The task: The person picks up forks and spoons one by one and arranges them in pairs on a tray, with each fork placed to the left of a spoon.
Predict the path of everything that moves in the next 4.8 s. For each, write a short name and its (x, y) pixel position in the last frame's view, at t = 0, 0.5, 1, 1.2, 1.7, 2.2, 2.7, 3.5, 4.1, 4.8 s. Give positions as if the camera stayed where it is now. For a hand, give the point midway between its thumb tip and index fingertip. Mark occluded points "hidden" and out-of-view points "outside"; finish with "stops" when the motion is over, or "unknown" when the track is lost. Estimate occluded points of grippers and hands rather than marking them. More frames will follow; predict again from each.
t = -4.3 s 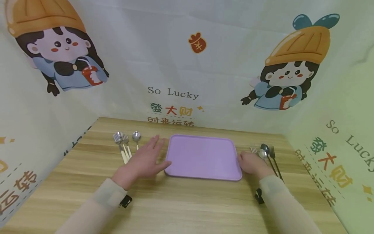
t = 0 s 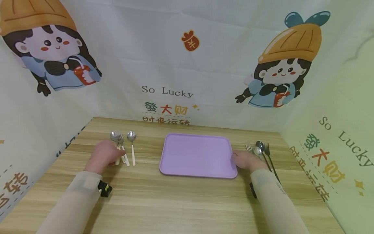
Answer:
fork with thick cream handle: (118, 150) (128, 147) (142, 146) (149, 145) (161, 146) (168, 148) (169, 151) stops
left hand: (121, 153) (131, 152) (143, 152) (148, 151) (159, 153) (166, 154) (167, 157) (166, 153) (149, 147) (122, 144)

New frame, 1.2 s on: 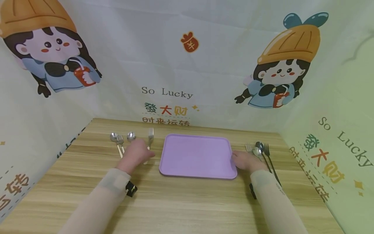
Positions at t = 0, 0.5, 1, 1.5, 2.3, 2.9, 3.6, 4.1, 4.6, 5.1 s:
fork with thick cream handle: (149, 146) (161, 146) (168, 149) (169, 152) stops
left hand: (148, 152) (159, 154) (166, 155) (166, 157) (166, 154) (149, 148) (122, 145) (121, 151) (120, 153) (118, 154)

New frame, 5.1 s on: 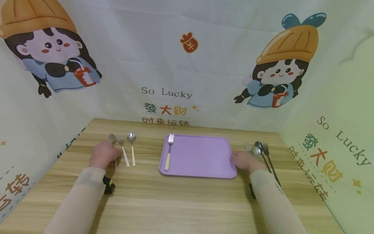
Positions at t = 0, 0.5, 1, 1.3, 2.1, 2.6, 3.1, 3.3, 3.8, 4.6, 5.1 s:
spoon with cream handle: (114, 151) (112, 152) (111, 152) (112, 153) (123, 146) (143, 143) (162, 146) (168, 148) (177, 154) stops
left hand: (118, 154) (116, 155) (115, 154) (116, 155) (123, 150) (141, 146) (158, 149) (162, 151) (169, 153) (172, 154) (171, 148)

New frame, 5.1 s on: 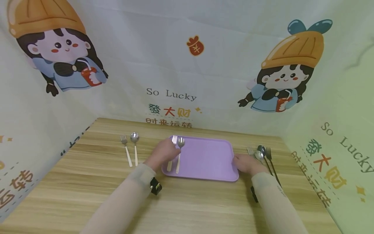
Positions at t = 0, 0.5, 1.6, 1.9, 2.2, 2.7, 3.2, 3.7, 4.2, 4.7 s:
fork with slim white handle: (127, 151) (127, 151) (127, 152) (128, 151) (127, 151) (122, 153) (121, 154) (124, 148) (136, 143) (149, 143)
left hand: (174, 149) (156, 147) (127, 150) (128, 152) (127, 152) (124, 152) (123, 153) (125, 148) (136, 144) (149, 144)

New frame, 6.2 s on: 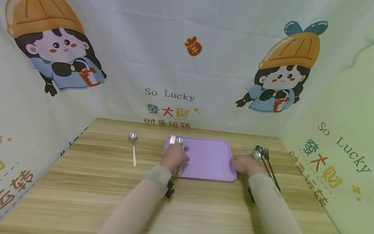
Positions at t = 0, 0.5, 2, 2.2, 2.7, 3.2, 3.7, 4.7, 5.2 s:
left hand: (181, 154) (182, 154) (156, 142) (150, 143) (138, 143) (135, 150) (135, 151) (133, 152) (137, 152)

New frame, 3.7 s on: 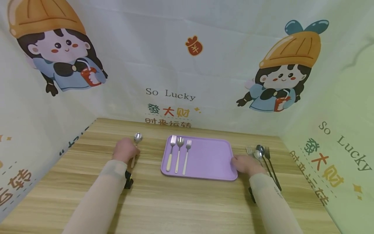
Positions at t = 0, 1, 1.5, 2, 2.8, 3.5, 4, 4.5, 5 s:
spoon with white handle: (135, 150) (134, 151) (139, 149) (164, 145) (189, 152) (196, 157) stops
left hand: (136, 150) (134, 152) (138, 151) (160, 147) (183, 154) (188, 157) (187, 154) (181, 149) (165, 143)

